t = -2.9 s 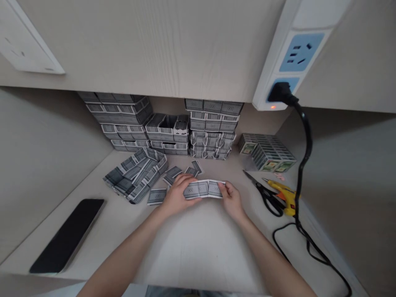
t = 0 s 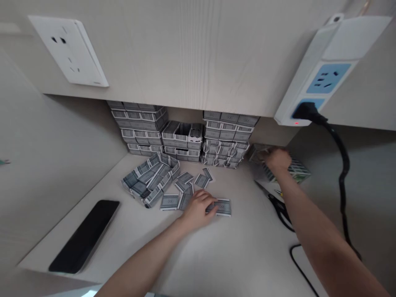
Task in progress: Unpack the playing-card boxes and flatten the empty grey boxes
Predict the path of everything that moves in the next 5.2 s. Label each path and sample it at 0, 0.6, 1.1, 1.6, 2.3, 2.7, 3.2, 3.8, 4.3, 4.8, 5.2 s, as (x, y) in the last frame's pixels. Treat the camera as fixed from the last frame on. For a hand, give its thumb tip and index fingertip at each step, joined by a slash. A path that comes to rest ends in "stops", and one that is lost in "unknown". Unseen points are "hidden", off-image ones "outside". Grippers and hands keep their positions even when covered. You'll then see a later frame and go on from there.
green playing-card box: (265, 154) (225, 188) (224, 192) (224, 191) (227, 194) (229, 197) (226, 195) (239, 190) (233, 198) stops
left hand: (217, 207)/(219, 203) (222, 195)/(214, 177) (216, 192)/(217, 185) (221, 199)/(215, 180) (221, 200)/(219, 192) (218, 195)/(219, 194) (214, 193)/(216, 195) (210, 189)/(211, 192) (205, 182)/(204, 187) (225, 211)/(225, 198) (223, 206)/(224, 198)
right hand: (264, 152)/(271, 153) (234, 186)/(231, 185) (238, 192)/(231, 190) (234, 195)/(233, 187) (234, 202)/(237, 194) (233, 202)/(236, 196) (233, 197)/(234, 194) (248, 187)/(244, 186) (240, 190)/(235, 185) (239, 191)/(233, 187) (239, 190)/(233, 188)

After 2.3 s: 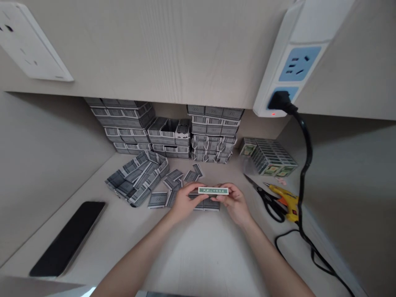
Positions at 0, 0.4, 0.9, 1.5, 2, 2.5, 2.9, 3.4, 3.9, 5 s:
green playing-card box: (213, 191) (214, 193) (211, 191) (224, 186) (219, 194) (219, 196) (220, 196) (220, 195) (226, 187) (217, 194)
left hand: (206, 196)/(205, 188) (203, 192)/(205, 190) (199, 190)/(202, 191) (196, 186)/(197, 189) (191, 179)/(190, 184) (211, 207)/(211, 194) (209, 203)/(211, 194) (208, 201)/(206, 201) (202, 200)/(200, 205) (214, 198)/(207, 209)
right hand: (219, 198)/(222, 190) (218, 198)/(222, 191) (218, 193)/(220, 189) (233, 182)/(231, 181) (226, 185)/(223, 180) (225, 186)/(221, 183) (225, 185)/(221, 183) (226, 185)/(221, 185) (235, 181)/(231, 183) (226, 186)/(223, 178)

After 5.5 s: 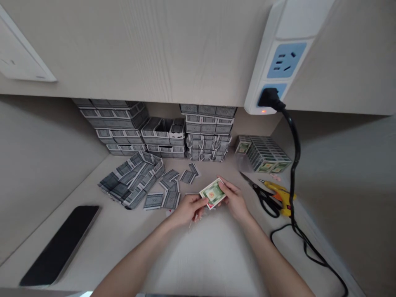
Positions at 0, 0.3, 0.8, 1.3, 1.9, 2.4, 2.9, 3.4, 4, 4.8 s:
green playing-card box: (214, 193) (213, 194) (215, 199) (205, 198) (207, 198) stops
left hand: (209, 198)/(205, 209) (208, 201)/(205, 210) (213, 210)/(209, 194) (205, 198)/(202, 195) (207, 204)/(208, 195) (208, 205)/(209, 197) (208, 206)/(209, 196) (207, 207)/(206, 198) (206, 198)/(199, 195) (205, 196)/(199, 200)
right hand: (221, 185)/(217, 177) (220, 185)/(216, 178) (218, 187)/(210, 186) (215, 189)/(208, 194) (212, 193)/(207, 194) (214, 194)/(210, 193) (210, 196)/(208, 195) (211, 194)/(207, 193) (212, 192)/(210, 195) (216, 191)/(210, 193)

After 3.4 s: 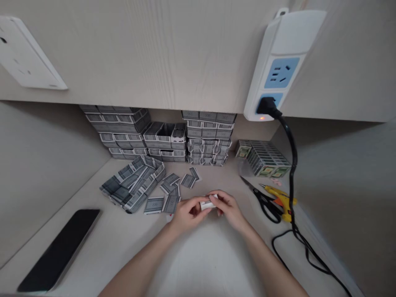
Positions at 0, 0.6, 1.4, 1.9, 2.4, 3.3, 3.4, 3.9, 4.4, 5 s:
green playing-card box: (209, 203) (209, 200) (211, 202) (207, 198) (211, 192) (218, 186) (220, 185) (216, 199) (217, 193) (227, 185)
deck of playing cards with red label card: hidden hidden hidden hidden hidden hidden hidden hidden (206, 209) (203, 198)
left hand: (208, 211)/(207, 202) (207, 202)/(200, 199) (206, 200)/(200, 204) (198, 194)/(196, 201) (201, 195)/(202, 201) (199, 192)/(197, 189) (202, 195)/(202, 197) (208, 201)/(208, 204) (206, 201)/(208, 205) (202, 197)/(205, 196)
right hand: (212, 198)/(208, 197) (213, 196)/(211, 199) (217, 195)/(211, 197) (216, 195)/(204, 196) (216, 203)/(213, 198) (226, 187)/(223, 192) (227, 187)/(225, 191) (218, 203)/(219, 190) (225, 197)/(214, 187) (237, 189)/(233, 186)

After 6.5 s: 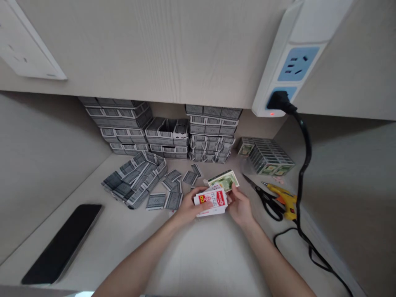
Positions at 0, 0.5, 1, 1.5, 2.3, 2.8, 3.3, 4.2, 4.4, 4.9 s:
green playing-card box: (224, 181) (222, 181) (226, 181) (229, 178) (211, 189) (229, 178) (230, 177) (212, 186) stops
deck of playing cards with red label card: (211, 200) (213, 205) (211, 204) (208, 204) (215, 223) stops
left hand: (212, 205)/(209, 193) (215, 209)/(214, 201) (210, 213)/(212, 201) (202, 193)/(200, 186) (197, 195)/(196, 194) (197, 187)/(192, 194) (177, 176)/(177, 183) (197, 189)/(197, 186) (197, 188)/(195, 186) (199, 189)/(199, 187)
right hand: (232, 184)/(230, 190) (228, 183)/(224, 184) (233, 181)/(232, 185) (234, 182)/(234, 184) (219, 192)/(217, 189) (234, 180)/(232, 179) (236, 180)/(235, 178) (218, 190)/(218, 188) stops

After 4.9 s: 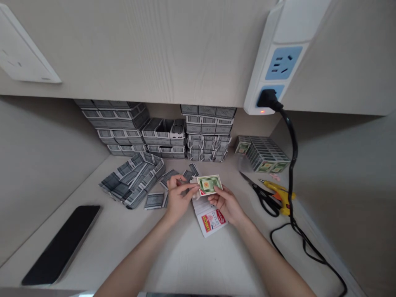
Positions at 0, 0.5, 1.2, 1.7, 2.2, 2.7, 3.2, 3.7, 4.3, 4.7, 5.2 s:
green playing-card box: (209, 185) (208, 185) (211, 184) (212, 184) (210, 184) (209, 188) (180, 148) (168, 124) hidden hidden hidden
deck of playing cards with red label card: (212, 219) (212, 219) (212, 219) (212, 219) (212, 219) (212, 219) (212, 219) (212, 219) (212, 219) (214, 222) (211, 203)
left hand: (196, 187)/(196, 186) (192, 184)/(201, 183) (199, 192)/(197, 179) (201, 198)/(199, 179) (199, 196)/(198, 178) (197, 189)/(195, 178) (171, 151)/(166, 143) (168, 133)/(168, 132) (176, 133)/(176, 127) (209, 247)/(212, 198) (211, 215)/(212, 193)
right hand: (215, 188)/(214, 187) (214, 188)/(213, 188) (216, 187)/(216, 185) (216, 186)/(217, 185) (215, 187)/(217, 185) (209, 194)/(212, 194) (212, 192)/(210, 196) (210, 192)/(208, 199) (211, 192)/(209, 195) (214, 193)/(214, 189) (213, 199)/(215, 192)

